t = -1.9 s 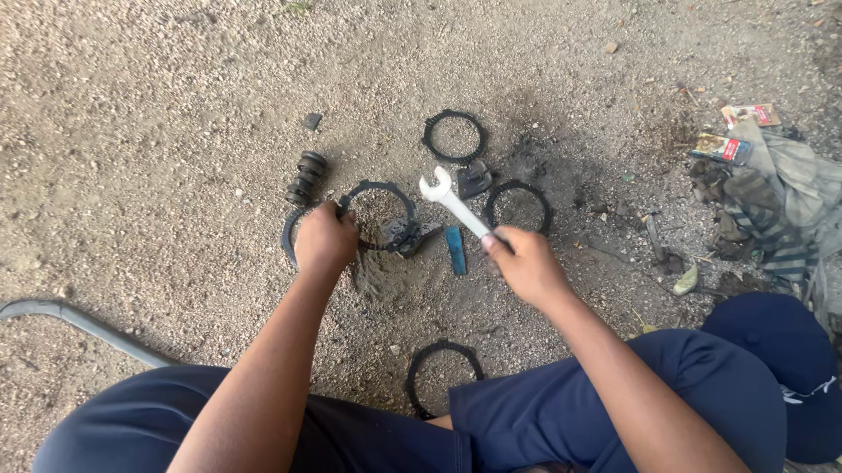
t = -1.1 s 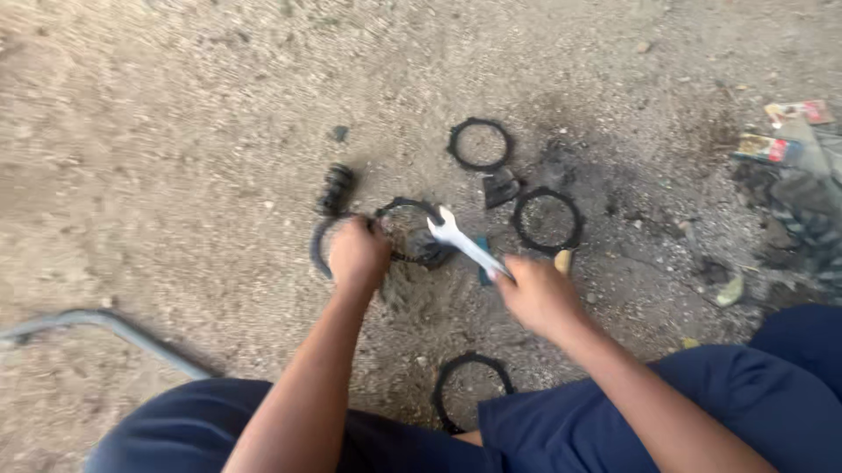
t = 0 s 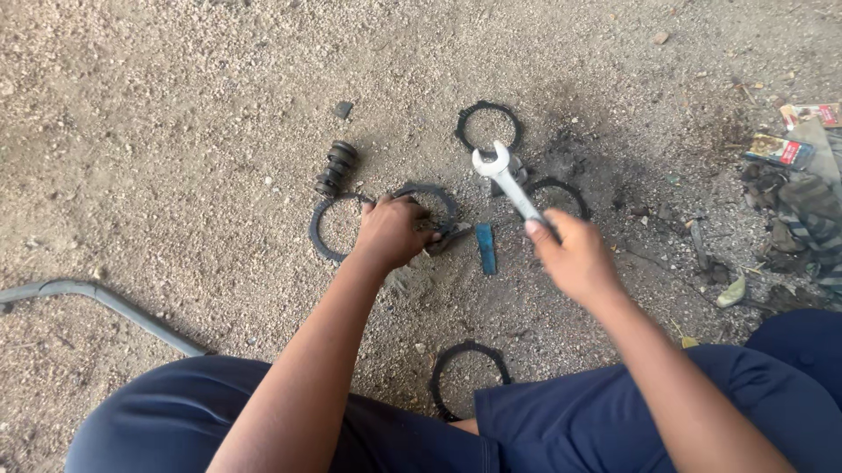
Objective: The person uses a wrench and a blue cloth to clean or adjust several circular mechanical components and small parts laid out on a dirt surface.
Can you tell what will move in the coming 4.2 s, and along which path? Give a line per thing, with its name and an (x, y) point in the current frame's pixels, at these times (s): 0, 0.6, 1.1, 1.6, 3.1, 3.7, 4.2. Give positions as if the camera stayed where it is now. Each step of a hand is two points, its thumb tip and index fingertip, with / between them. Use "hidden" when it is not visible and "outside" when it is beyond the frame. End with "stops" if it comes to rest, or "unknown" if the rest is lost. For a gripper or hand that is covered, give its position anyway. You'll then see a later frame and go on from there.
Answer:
silver open-ended wrench: (530, 213) (508, 227) (524, 204) (530, 201) (544, 191) (528, 206) (549, 199)
black toothed clutch plate ring: (422, 215) (415, 219) (423, 213) (426, 225) (424, 227) (426, 234) (423, 225)
left hand: (442, 240)/(429, 218) (441, 248)/(432, 217) (444, 243)/(434, 206) (446, 251)/(430, 194) (443, 248)/(423, 199) (440, 255)/(424, 199) (446, 251)/(425, 220)
right hand: (531, 226)/(536, 241) (509, 238)/(515, 249) (517, 216)/(519, 235) (528, 216)/(531, 236) (545, 185)/(535, 218) (533, 219)/(529, 235) (542, 207)/(533, 217)

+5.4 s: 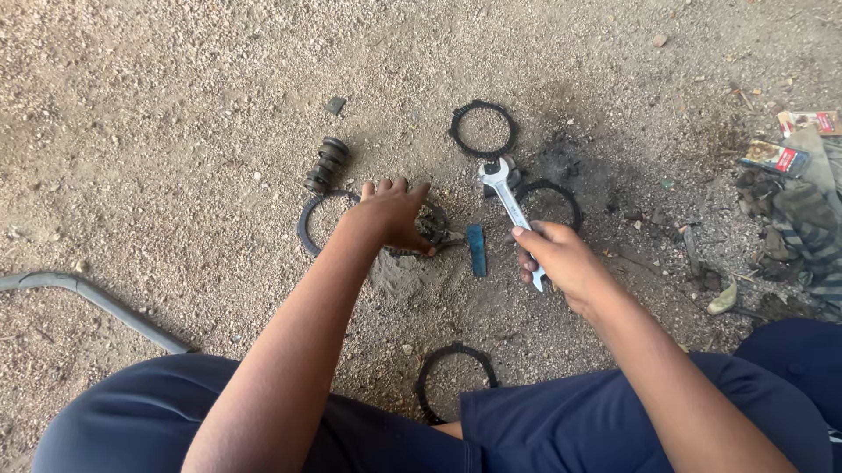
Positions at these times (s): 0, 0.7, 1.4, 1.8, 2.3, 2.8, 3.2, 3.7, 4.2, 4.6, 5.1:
silver open-ended wrench: (518, 223) (511, 222) (510, 210) (508, 176) (539, 180) (505, 235) (514, 219) (573, 148) (498, 238) (507, 240) (561, 156)
left hand: (433, 255)/(427, 182) (440, 248)/(409, 202) (441, 248)/(419, 191) (435, 253)/(417, 196) (436, 250)/(419, 189) (438, 246)/(422, 187) (438, 249)/(419, 193) (433, 243)/(418, 185) stops
right hand: (515, 232)/(513, 245) (511, 238)/(509, 244) (518, 217)/(519, 230) (510, 183)/(520, 216) (532, 188)/(526, 204) (509, 242)/(515, 254) (521, 234)/(531, 250) (542, 174)/(538, 197) (510, 234)/(520, 237) (515, 251)/(519, 262) (539, 196)/(531, 205)

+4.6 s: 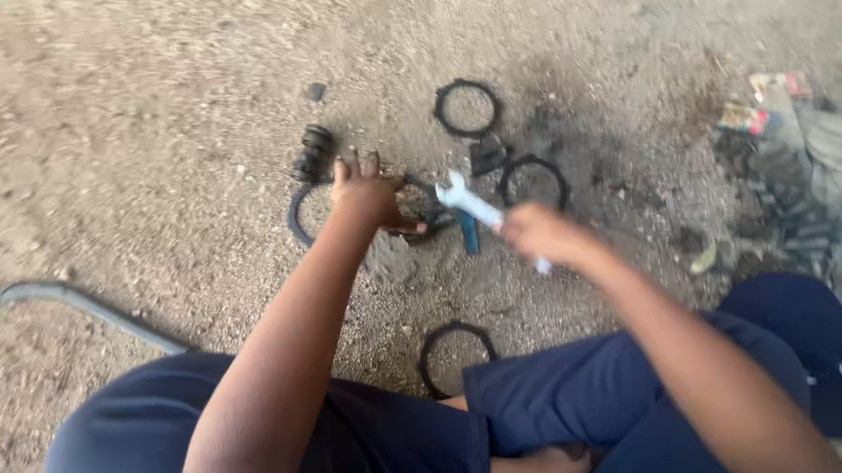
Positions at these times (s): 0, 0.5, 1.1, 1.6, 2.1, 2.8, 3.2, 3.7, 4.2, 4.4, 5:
silver open-ended wrench: (497, 223) (547, 135) (491, 209) (534, 179) (486, 235) (541, 229) (491, 252) (517, 220) (504, 230) (552, 197) (485, 250)
left hand: (427, 232)/(406, 171) (429, 236)/(411, 173) (426, 235)/(411, 174) (427, 242)/(411, 179) (430, 235)/(413, 174) (431, 242)/(416, 177) (433, 240)/(420, 178) (424, 249)/(418, 181) (435, 238)/(422, 171) (429, 243)/(420, 176) (428, 247)/(417, 175)
right hand: (506, 233)/(511, 244) (527, 176)/(520, 186) (495, 212)/(501, 217) (511, 205)/(516, 204) (495, 238)/(495, 248) (534, 237)/(528, 235) (506, 265)/(507, 261) (515, 257)/(510, 252) (512, 245)/(515, 241) (541, 211)/(542, 218) (491, 255)/(496, 267)

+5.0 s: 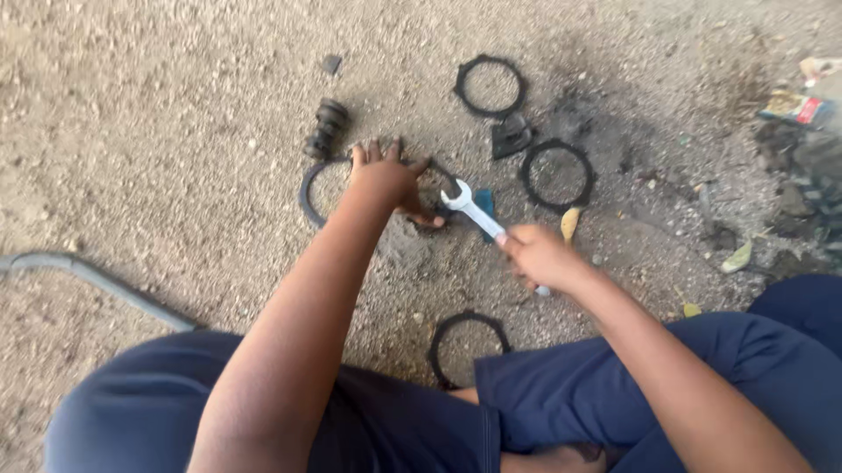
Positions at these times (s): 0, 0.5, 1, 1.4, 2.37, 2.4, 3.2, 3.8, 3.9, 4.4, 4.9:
silver open-ended wrench: (497, 234) (562, 171) (502, 231) (519, 202) (553, 157) (566, 150) (500, 217) (495, 216) (554, 170) (622, 192) (608, 178)
left hand: (438, 230)/(428, 155) (443, 226)/(433, 150) (442, 227)/(430, 153) (436, 231)/(425, 159) (440, 230)/(431, 155) (441, 230)/(431, 155) (446, 230)/(439, 158) (444, 229)/(434, 160) (445, 222)/(435, 153) (438, 222)/(434, 146) (422, 199)/(398, 141)
right hand: (503, 239)/(508, 252) (536, 202)/(527, 208) (499, 238)/(505, 252) (520, 214)/(526, 228) (529, 186)/(532, 207) (533, 179)/(534, 201) (513, 208)/(521, 228) (507, 208)/(514, 231) (527, 201)/(523, 227) (621, 180)/(613, 199) (601, 174)/(588, 187)

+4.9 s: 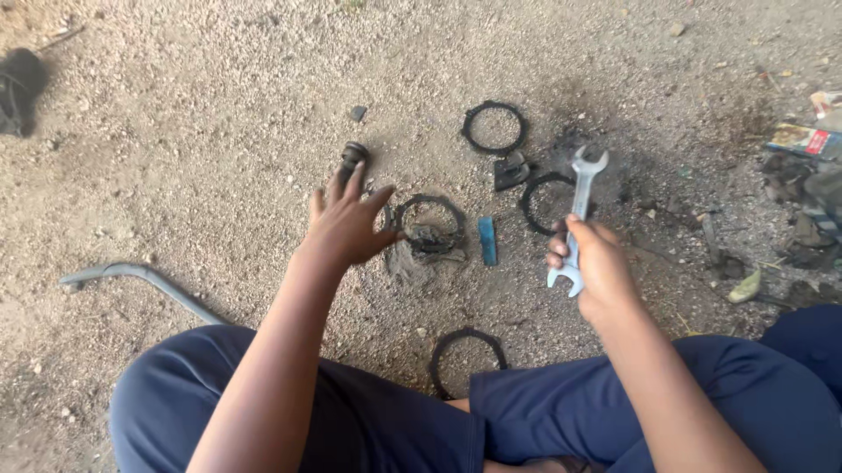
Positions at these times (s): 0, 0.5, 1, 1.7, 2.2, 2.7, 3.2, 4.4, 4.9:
silver open-ended wrench: (578, 221) (598, 246) (557, 247) (524, 247) (509, 253) (481, 245) (476, 252) (487, 223) (490, 218)
black toothed clutch plate ring: (430, 225) (430, 225) (423, 229) (429, 191) (418, 192) (412, 203) (405, 207) (414, 215) (412, 216)
left hand: (410, 234)/(394, 186) (399, 259)/(385, 237) (392, 215)/(373, 221) (400, 182)/(398, 183) (384, 184)/(392, 184) (386, 196)/(389, 194) (383, 203)/(376, 197) (388, 226)/(379, 237) (385, 223)/(374, 224)
right hand: (571, 216)/(561, 228) (594, 244)/(577, 250) (551, 247)/(537, 253) (521, 256)/(508, 254) (507, 261)/(494, 261) (488, 256)/(480, 258) (483, 261)/(487, 268) (490, 231)/(495, 232) (492, 228)/(497, 233)

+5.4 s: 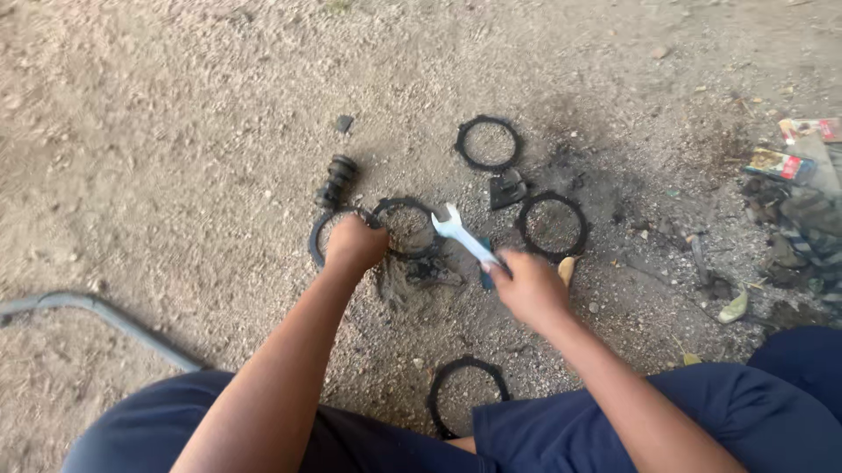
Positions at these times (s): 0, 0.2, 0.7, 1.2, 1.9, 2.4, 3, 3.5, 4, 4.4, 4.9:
silver open-ended wrench: (485, 258) (526, 221) (469, 273) (511, 224) (482, 244) (485, 255) (485, 252) (496, 241) (465, 301) (467, 284) (511, 227)
right hand: (490, 265)/(494, 267) (506, 242)/(498, 245) (481, 267)/(481, 271) (510, 239)/(507, 247) (494, 251)/(497, 246) (488, 265)/(495, 267) (486, 269)/(485, 272) (488, 261)/(479, 267) (460, 308)/(468, 324) (464, 290)/(466, 294) (507, 242)/(499, 243)

